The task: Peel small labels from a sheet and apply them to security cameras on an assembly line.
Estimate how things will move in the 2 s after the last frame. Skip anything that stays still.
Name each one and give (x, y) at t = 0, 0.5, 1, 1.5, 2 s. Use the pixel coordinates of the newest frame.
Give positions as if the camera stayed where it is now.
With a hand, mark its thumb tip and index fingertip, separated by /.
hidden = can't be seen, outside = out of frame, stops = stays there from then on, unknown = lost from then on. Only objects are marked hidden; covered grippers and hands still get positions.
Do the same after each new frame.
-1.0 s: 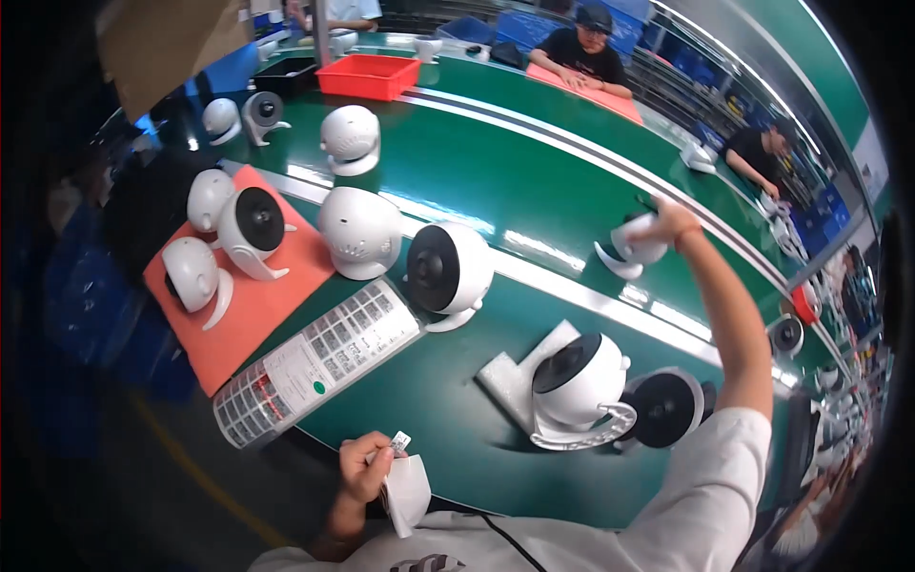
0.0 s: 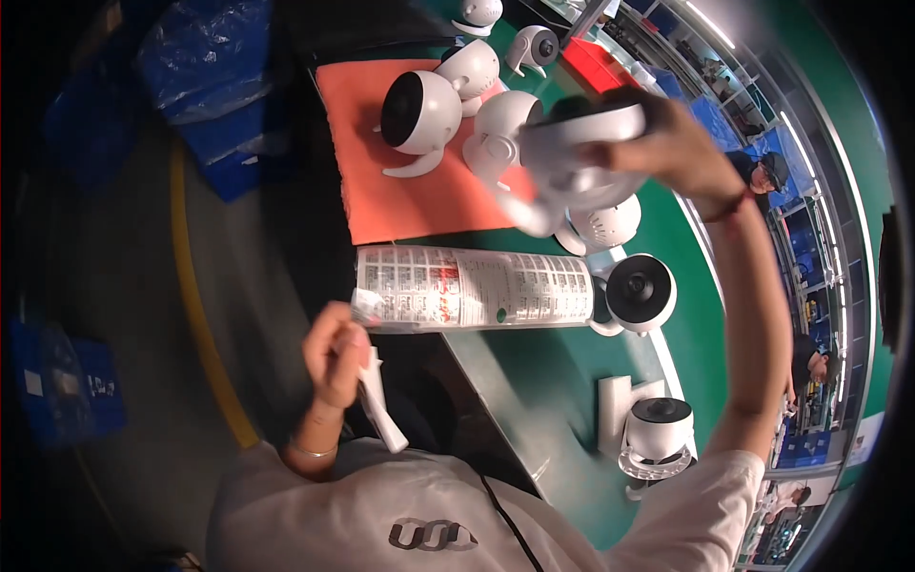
white round security camera: (579, 160) (491, 212) (499, 211) stops
white round security camera: (640, 158) (640, 158) (634, 180) (570, 136) (575, 142)
white label sheet with small label: (376, 393) (451, 450) (465, 435) (478, 413) (476, 418)
left hand: (360, 333)/(368, 327) (467, 395)/(474, 389) (482, 398)/(480, 396) (479, 387)/(482, 383) (490, 384)/(494, 380)
right hand: (594, 161)/(585, 112) (469, 205)/(540, 175) (627, 173)/(661, 165) (589, 160)/(579, 106) (607, 154)/(604, 96)

